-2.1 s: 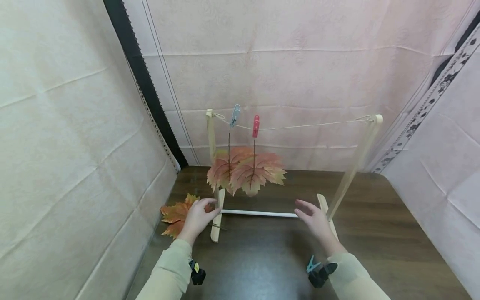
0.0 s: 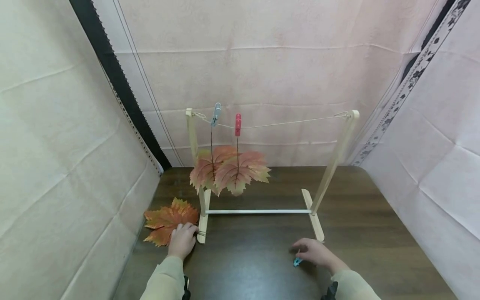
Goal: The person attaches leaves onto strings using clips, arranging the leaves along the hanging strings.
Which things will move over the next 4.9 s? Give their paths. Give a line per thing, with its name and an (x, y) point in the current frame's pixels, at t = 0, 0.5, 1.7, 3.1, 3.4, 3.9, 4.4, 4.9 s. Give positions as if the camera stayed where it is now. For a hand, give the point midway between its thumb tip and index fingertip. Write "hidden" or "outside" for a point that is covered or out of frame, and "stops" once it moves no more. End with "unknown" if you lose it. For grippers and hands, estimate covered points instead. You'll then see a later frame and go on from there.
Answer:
orange maple leaf: (169, 219) (170, 220) (202, 216) (229, 210) (234, 211) (238, 210) (245, 207) (251, 201)
blue clothespin: (298, 260) (297, 260) (294, 238) (291, 235) (290, 233) (291, 216) (292, 197) (292, 181)
left hand: (195, 234) (196, 228) (200, 201) (221, 198) (225, 198) (231, 196) (237, 191) (244, 184)
right hand: (292, 252) (294, 255) (295, 235) (293, 235) (293, 235) (295, 218) (297, 200) (297, 182)

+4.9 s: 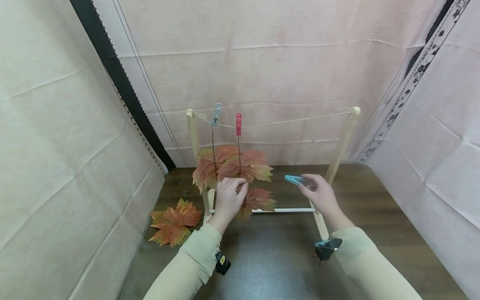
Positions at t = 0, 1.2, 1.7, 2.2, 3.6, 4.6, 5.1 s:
orange maple leaf: (252, 200) (264, 183) (268, 177) (267, 178) (271, 169) (272, 175) (272, 172)
blue clothespin: (294, 180) (293, 152) (290, 140) (280, 121) (272, 118) (270, 125) (271, 125)
left hand: (245, 183) (260, 160) (261, 151) (262, 147) (264, 138) (265, 143) (265, 151)
right hand: (299, 181) (300, 148) (297, 136) (286, 115) (270, 107) (270, 112) (279, 121)

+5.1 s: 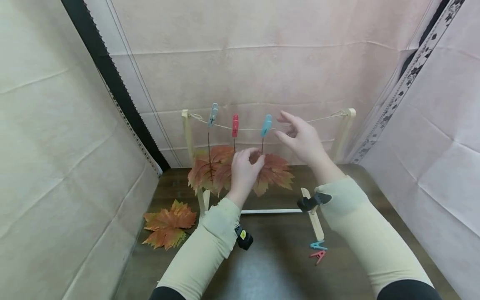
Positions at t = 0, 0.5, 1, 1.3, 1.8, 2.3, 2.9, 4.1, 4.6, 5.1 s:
left hand: (261, 153) (259, 163) (253, 176) (247, 183) (238, 194) (228, 201) (208, 212) (192, 234) (194, 236) (197, 229)
right hand: (276, 122) (284, 135) (285, 155) (282, 165) (284, 184) (284, 196) (287, 208) (306, 236) (316, 245) (313, 247)

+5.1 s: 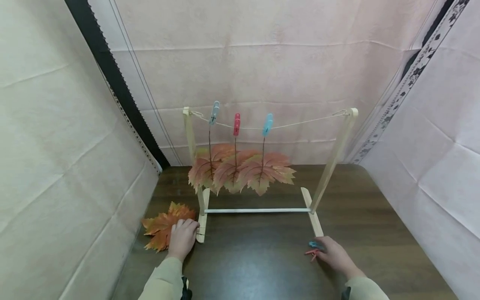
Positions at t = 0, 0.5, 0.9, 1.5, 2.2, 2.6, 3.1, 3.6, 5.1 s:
orange maple leaf: (167, 223) (162, 225) (161, 227) (182, 220) (180, 211) (180, 210) (187, 224) (211, 227) (261, 216)
red clothespin: (312, 253) (299, 249) (293, 246) (286, 246) (288, 230) (295, 211) (301, 199) (305, 189) (309, 161)
left hand: (197, 228) (194, 215) (189, 207) (181, 203) (176, 189) (173, 187) (183, 199) (213, 201) (260, 185)
right hand: (313, 246) (297, 246) (289, 248) (282, 249) (283, 229) (288, 209) (296, 197) (301, 186) (307, 156)

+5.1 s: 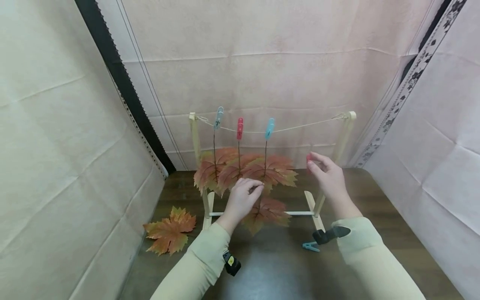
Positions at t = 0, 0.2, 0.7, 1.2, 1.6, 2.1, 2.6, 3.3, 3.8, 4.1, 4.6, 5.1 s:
orange maple leaf: (263, 212) (269, 209) (277, 196) (286, 186) (291, 181) (294, 177) (299, 170) (298, 170) (298, 167) (297, 170) (291, 173) (291, 173)
red clothespin: (309, 162) (309, 158) (311, 151) (310, 141) (308, 131) (305, 118) (299, 117) (296, 120) (295, 122) (292, 128) stops
left hand: (262, 186) (268, 180) (276, 167) (286, 156) (290, 150) (292, 142) (294, 137) (294, 136) (294, 136) (292, 141) (289, 154) (288, 167)
right hand: (308, 158) (308, 152) (312, 144) (310, 132) (307, 122) (306, 106) (299, 107) (294, 112) (295, 112) (296, 113) (304, 128) (303, 151)

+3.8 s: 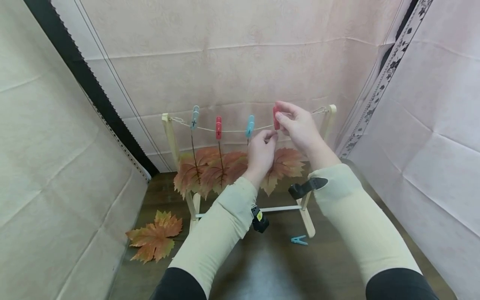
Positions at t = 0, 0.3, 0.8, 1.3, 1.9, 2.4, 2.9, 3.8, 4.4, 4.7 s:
left hand: (276, 133) (274, 138) (272, 151) (272, 165) (264, 183) (258, 195) (247, 206) (217, 212) (197, 227) (186, 235)
right hand: (275, 108) (277, 109) (286, 124) (286, 147) (286, 164) (286, 175) (283, 187) (285, 209) (289, 227) (290, 235)

